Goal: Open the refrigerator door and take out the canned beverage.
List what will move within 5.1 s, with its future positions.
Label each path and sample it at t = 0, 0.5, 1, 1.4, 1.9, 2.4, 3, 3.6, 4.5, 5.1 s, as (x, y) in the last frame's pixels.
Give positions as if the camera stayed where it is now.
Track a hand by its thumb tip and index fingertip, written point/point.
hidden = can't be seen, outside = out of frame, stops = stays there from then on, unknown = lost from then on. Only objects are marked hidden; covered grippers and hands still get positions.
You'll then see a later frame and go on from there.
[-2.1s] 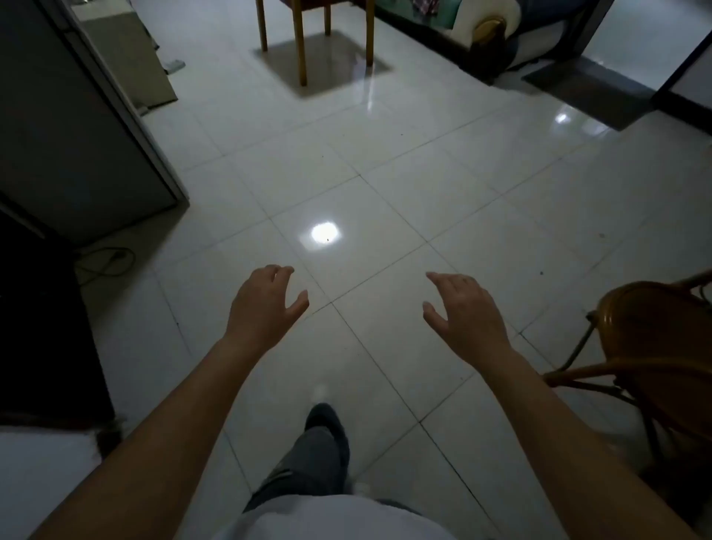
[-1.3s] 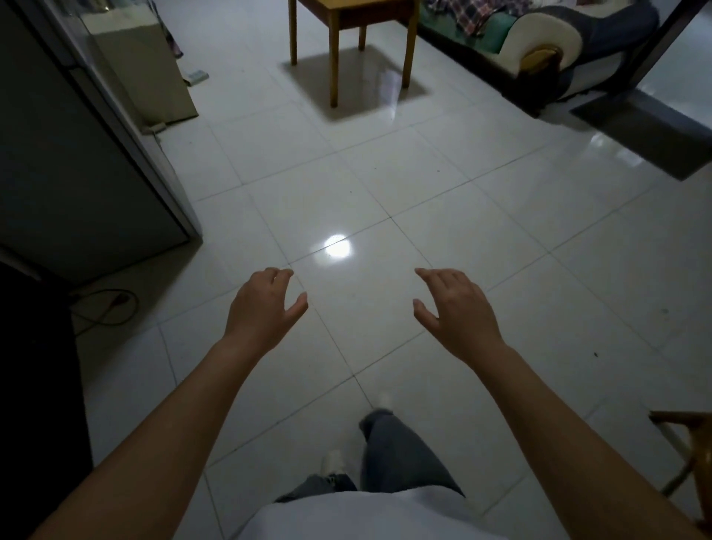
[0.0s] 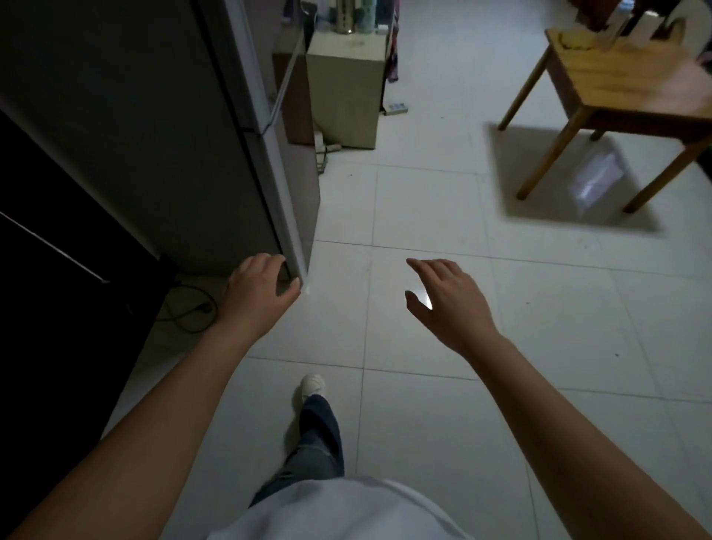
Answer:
upper refrigerator door: (267, 50) (267, 50) (267, 50) (267, 50) (267, 50) (267, 50) outside outside outside outside
left hand: (295, 278)/(280, 257) (246, 180)/(232, 163) (224, 139)/(205, 123) (183, 39)/(157, 17) outside outside outside outside (331, 5)/outside (398, 2)/outside
right hand: (408, 293)/(413, 259) (327, 182)/(329, 156) (302, 131)/(297, 103) (263, 36)/outside outside outside outside outside outside outside

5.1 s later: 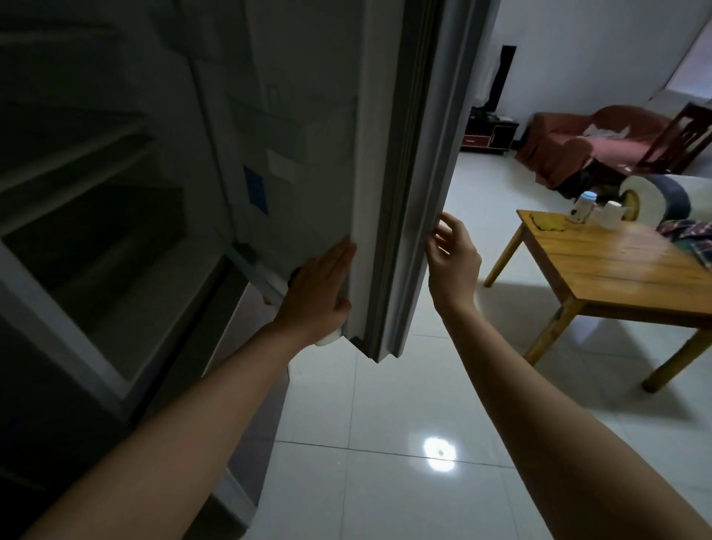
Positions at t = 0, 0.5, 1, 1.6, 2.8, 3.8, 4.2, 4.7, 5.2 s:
upper refrigerator door: (345, 167) (362, 155) (351, 144) (349, 153) (348, 152) (345, 142) (357, 153) (356, 169) (330, 179)
blue soda can: hidden hidden hidden (379, 250) (380, 240) (380, 212) (371, 231) (323, 278) (231, 342)
left hand: (347, 297)/(352, 240) (403, 258)/(406, 212) (419, 234)/(426, 194) (360, 269)/(357, 252) (394, 245)/(374, 228) (391, 222)/(386, 205) (392, 235)/(364, 212) (347, 279)/(316, 256) (263, 339)/(212, 309)
right hand: (427, 235)/(436, 213) (456, 227)/(471, 191) (458, 222)/(468, 179) (441, 222)/(463, 185) (446, 224)/(464, 190) (462, 191)/(470, 174) (464, 200)/(468, 191) (441, 232)/(443, 219) (379, 274)/(383, 247)

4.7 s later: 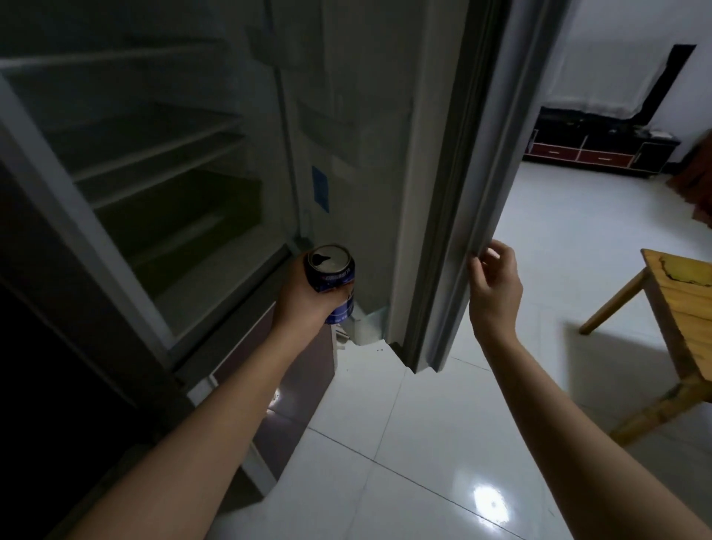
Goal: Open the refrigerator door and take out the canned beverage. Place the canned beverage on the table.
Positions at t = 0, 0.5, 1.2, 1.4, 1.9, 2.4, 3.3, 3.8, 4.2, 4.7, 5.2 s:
upper refrigerator door: (412, 178) (382, 184) (280, 182) (265, 171) (245, 155) (239, 161) (250, 246) (250, 246) (250, 246) hidden hidden
blue soda can: (330, 283) (224, 323) (50, 375) (20, 370) (1, 358) (5, 360) (118, 399) (199, 491) outside hidden hidden
left hand: (354, 289)/(330, 260) (250, 327)/(218, 290) (84, 380)/(36, 341) (55, 369)/(4, 333) (36, 356)/outside (38, 357)/outside (135, 409)/(118, 365) (204, 524)/(214, 441) outside unknown
right hand: (473, 258)/(480, 243) (379, 289)/(391, 263) (219, 314)/(238, 266) (187, 314)/(195, 262) (118, 304)/(120, 251) (104, 301)/(108, 251) (185, 414)/(168, 414) (250, 528)/(233, 515) outside unknown

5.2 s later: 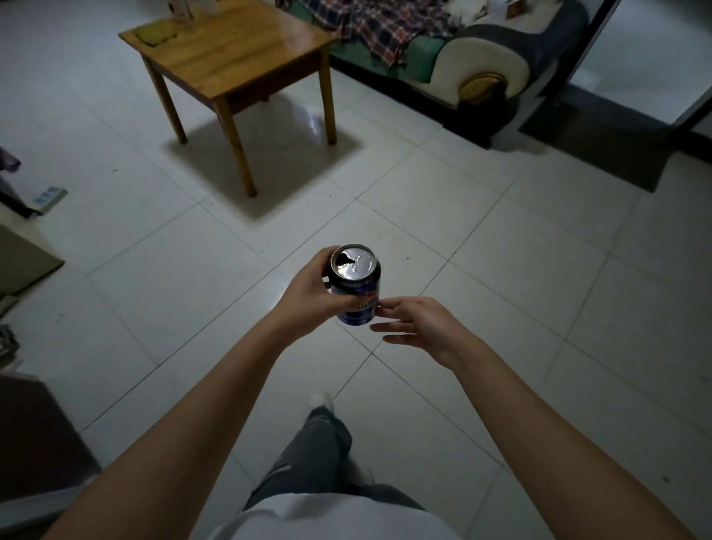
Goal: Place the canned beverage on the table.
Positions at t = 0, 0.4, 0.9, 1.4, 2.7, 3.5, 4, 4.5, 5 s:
blue soda can: (355, 284) (334, 186) (334, 103) (344, 33) outside outside (257, 25) (259, 33) (260, 33)
left hand: (368, 297)/(358, 250) (343, 184)/(334, 151) (340, 94)/(335, 68) (355, 20)/outside outside outside (263, 13)/(248, 8) (264, 21)/(250, 18) (264, 22)/(248, 19)
right hand: (394, 312)/(376, 304) (362, 207)/(348, 206) (354, 116)/(345, 121) (362, 43)/(355, 48) outside outside (265, 21)/(260, 22) stops

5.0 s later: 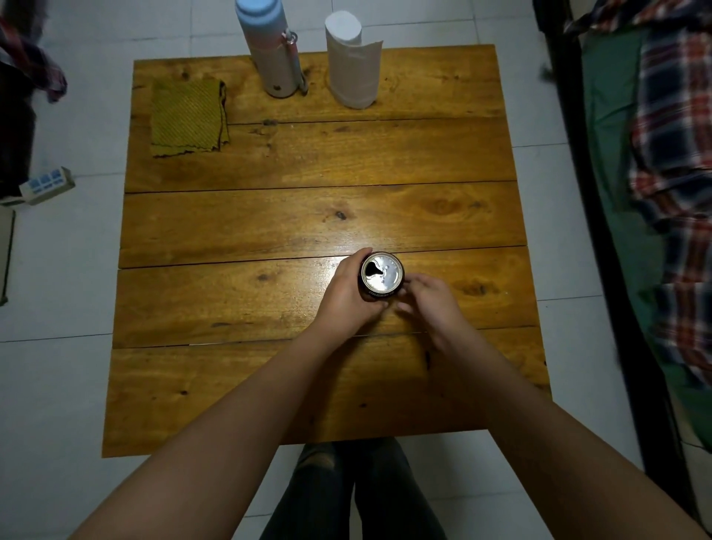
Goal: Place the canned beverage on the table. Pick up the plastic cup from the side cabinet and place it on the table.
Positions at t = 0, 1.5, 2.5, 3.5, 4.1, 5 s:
left hand: (388, 303)/(368, 249) outside outside outside outside outside
right hand: (408, 284)/(394, 276) (273, 510)/(233, 469) outside outside outside outside

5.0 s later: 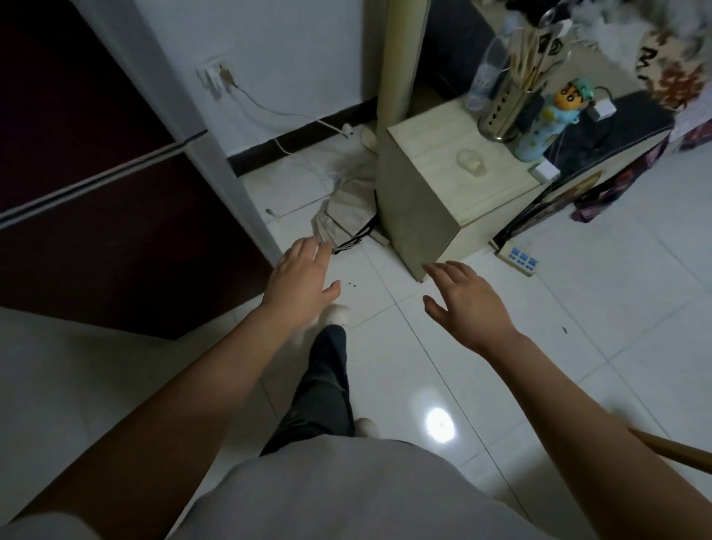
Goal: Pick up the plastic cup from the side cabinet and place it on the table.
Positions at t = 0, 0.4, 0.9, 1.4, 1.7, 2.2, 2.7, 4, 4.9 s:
clear plastic cup: (475, 161) (475, 161) (475, 161) (475, 161) (475, 161) (487, 160) (493, 155) (568, 299) outside
left hand: (337, 279)/(327, 241) (378, 178)/(383, 149) (425, 156)/(432, 131) (442, 174)/(447, 156) (443, 178)/(447, 161) (437, 183)/(437, 172) (448, 172)/(450, 166) (519, 283)/(532, 294) outside
right hand: (426, 296)/(426, 262) (443, 214)/(455, 192) (483, 197)/(498, 182) (480, 191)/(493, 179) (478, 182)/(494, 174) (472, 162)/(503, 151) (479, 157)/(510, 144) (535, 278)/(615, 302) outside

